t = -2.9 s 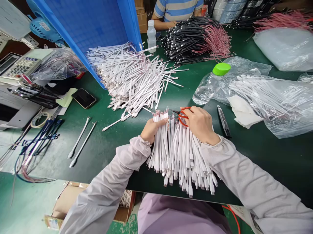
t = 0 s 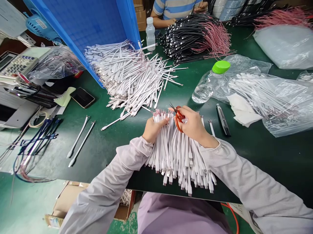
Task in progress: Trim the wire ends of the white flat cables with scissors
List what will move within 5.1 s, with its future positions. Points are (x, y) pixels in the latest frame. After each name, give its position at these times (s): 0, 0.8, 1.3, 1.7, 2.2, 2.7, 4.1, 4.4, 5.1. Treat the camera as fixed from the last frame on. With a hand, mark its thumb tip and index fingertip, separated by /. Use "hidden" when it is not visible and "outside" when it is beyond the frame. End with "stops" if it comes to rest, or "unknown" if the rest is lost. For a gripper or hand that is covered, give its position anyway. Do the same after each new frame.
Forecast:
right hand: (177, 118)/(172, 116) (175, 118)/(171, 117) (178, 117)/(171, 114) (177, 117)/(172, 114) (177, 116)/(174, 115) (175, 118)/(174, 122) (172, 119)/(172, 116) (180, 120)/(178, 118) (186, 116)/(182, 119)

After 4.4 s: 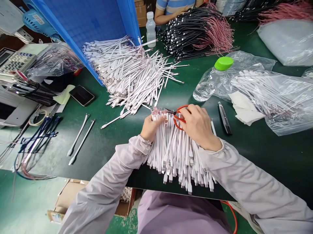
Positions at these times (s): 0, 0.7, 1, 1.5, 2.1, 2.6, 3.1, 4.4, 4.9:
orange-handled scissors: (178, 115) (179, 115) (182, 114) (174, 126) (174, 125) (186, 116) (188, 117) (188, 115) (180, 129)
right hand: (181, 118)/(178, 116) (186, 114)/(183, 117) (176, 116)/(177, 119) (164, 130)/(173, 136) (163, 130)/(172, 133) (185, 120)/(188, 121) (183, 120)/(193, 124) (185, 118)/(194, 121) (171, 135)/(170, 139)

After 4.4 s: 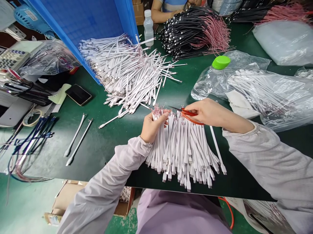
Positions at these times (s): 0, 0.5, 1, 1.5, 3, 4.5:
orange-handled scissors: (186, 114) (179, 128) (178, 125) (178, 116) (182, 110) (177, 116)
left hand: (170, 113)/(168, 113) (170, 113)/(166, 114) (169, 115)/(168, 113) (172, 119)/(168, 117) (173, 119)/(171, 120) (170, 120)/(167, 119)
right hand: (184, 117)/(192, 120) (170, 134)/(169, 138) (168, 126)/(176, 135) (176, 120)/(170, 117) (176, 112)/(170, 108) (175, 118)/(172, 118)

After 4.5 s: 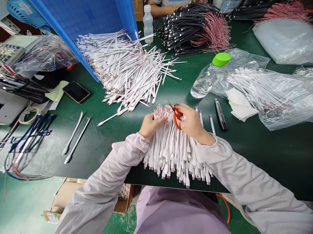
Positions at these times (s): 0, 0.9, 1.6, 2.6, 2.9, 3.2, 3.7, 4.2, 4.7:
right hand: (175, 115)/(171, 116) (175, 116)/(174, 116) (177, 116)/(176, 118) (175, 116)/(176, 119) (175, 117)/(173, 120) (174, 118)/(175, 121) (175, 117)/(174, 120) (174, 116)/(174, 120) (170, 113)/(169, 112)

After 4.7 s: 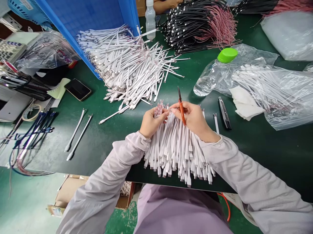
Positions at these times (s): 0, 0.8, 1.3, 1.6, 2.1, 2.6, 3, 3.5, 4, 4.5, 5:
orange-handled scissors: (181, 108) (184, 105) (185, 114) (185, 115) (184, 115) (185, 115) (186, 113) (184, 111) (183, 109) (182, 112) (183, 111)
left hand: (171, 112)/(168, 114) (172, 113)/(170, 115) (168, 108)/(168, 111) (170, 109)/(168, 112) (171, 110)/(169, 112) (171, 110)/(169, 112) (171, 110)/(170, 111) (166, 117)/(165, 112) (168, 116)/(166, 113) (168, 114)/(164, 117) (168, 113)/(164, 116)
right hand: (172, 111)/(171, 110) (174, 108)/(173, 110) (185, 116)/(191, 118) (184, 117)/(194, 120) (183, 117)/(193, 120) (185, 117)/(193, 120) (185, 114)/(194, 119) (180, 111)/(175, 111) (179, 109)/(172, 105) (177, 112)/(173, 112) (177, 111)/(171, 108)

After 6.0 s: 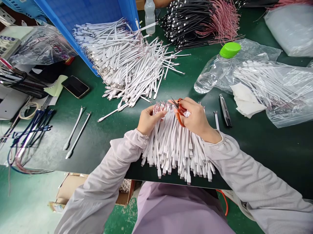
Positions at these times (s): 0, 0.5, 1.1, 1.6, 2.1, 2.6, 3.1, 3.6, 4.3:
left hand: (169, 111)/(163, 113) (168, 111)/(163, 114) (169, 119)/(168, 115) (166, 114)/(163, 112) (167, 113)/(163, 112) (167, 113)/(162, 111) (168, 114)/(162, 112) (166, 112)/(160, 112) (167, 112)/(161, 112)
right hand: (175, 110)/(170, 106) (176, 109)/(171, 104) (173, 108)/(173, 109) (177, 107)/(177, 109) (174, 110)/(171, 111) (175, 109)/(171, 109) (174, 109)/(171, 108) (181, 109)/(174, 106) (184, 107)/(182, 110)

